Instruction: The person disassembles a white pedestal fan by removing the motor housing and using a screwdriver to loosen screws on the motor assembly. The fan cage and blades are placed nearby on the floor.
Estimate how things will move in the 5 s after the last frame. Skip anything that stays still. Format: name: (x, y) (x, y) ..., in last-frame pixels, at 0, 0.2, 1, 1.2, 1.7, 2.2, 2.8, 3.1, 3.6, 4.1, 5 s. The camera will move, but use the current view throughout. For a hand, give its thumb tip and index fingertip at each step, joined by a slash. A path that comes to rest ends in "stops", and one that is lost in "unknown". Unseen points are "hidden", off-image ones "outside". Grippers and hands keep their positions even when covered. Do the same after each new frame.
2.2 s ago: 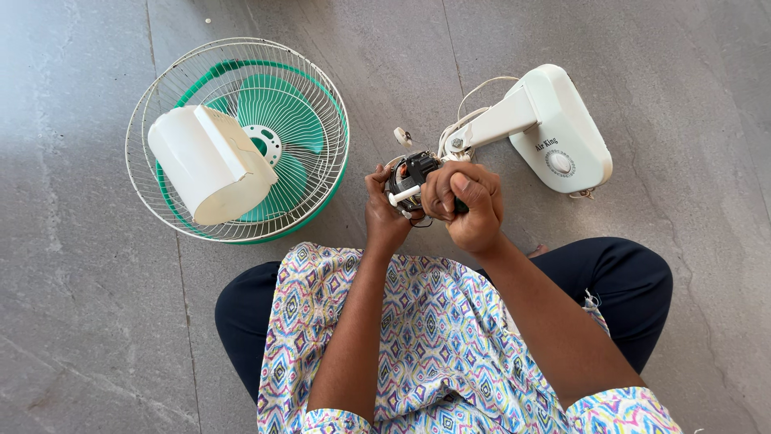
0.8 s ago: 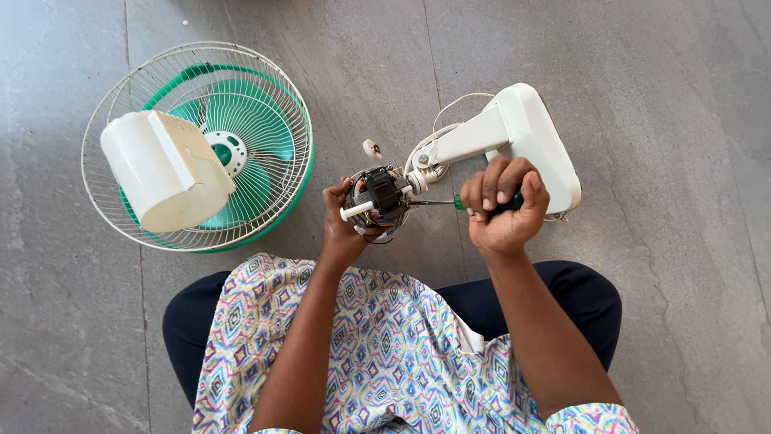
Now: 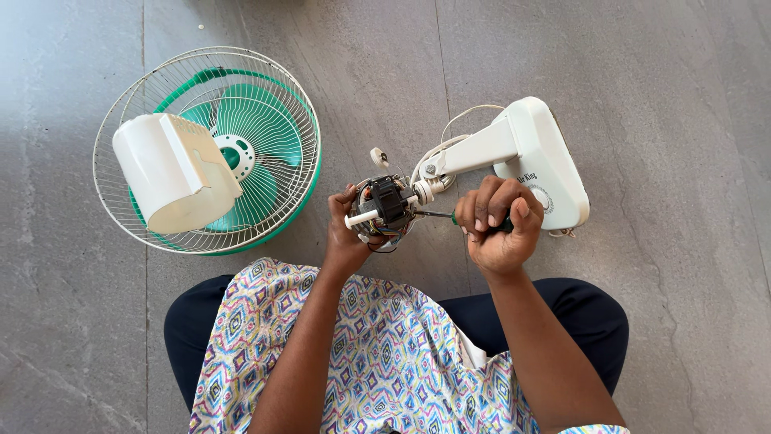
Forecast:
green-handled screwdriver: (458, 217) (458, 218) (442, 217) (443, 217) (450, 217) (450, 214) (448, 208) (435, 224) (456, 243) (447, 228) (428, 216)
right hand: (526, 201)/(497, 223) (525, 196)/(496, 221) (432, 229)/(465, 215) (436, 218)/(463, 210) (461, 220)/(468, 206) (477, 213)/(466, 200) (475, 202)/(462, 192) (463, 221)/(447, 221) (464, 223)/(455, 243) (462, 224)/(480, 217) (431, 233)/(427, 226)

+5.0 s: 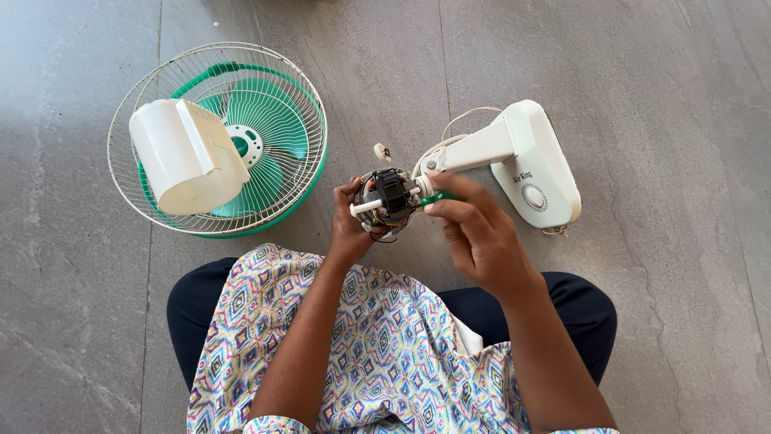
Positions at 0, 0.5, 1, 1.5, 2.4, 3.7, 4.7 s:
green-handled screwdriver: (434, 199) (444, 193) (448, 192) (454, 191) (452, 196) (454, 200) (462, 185)
right hand: (435, 216)/(432, 207) (459, 196)/(458, 182) (461, 192)/(464, 176) (465, 193)/(480, 176) (451, 202)/(466, 203) (456, 197)/(474, 193) (471, 189)/(491, 184)

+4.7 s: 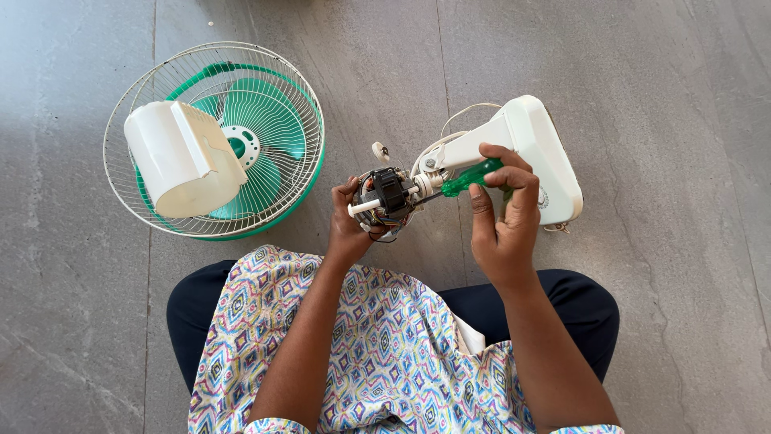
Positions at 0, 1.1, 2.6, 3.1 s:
right hand: (468, 187)/(488, 182) (471, 188)/(481, 175) (464, 195)/(484, 171) (474, 187)/(464, 164)

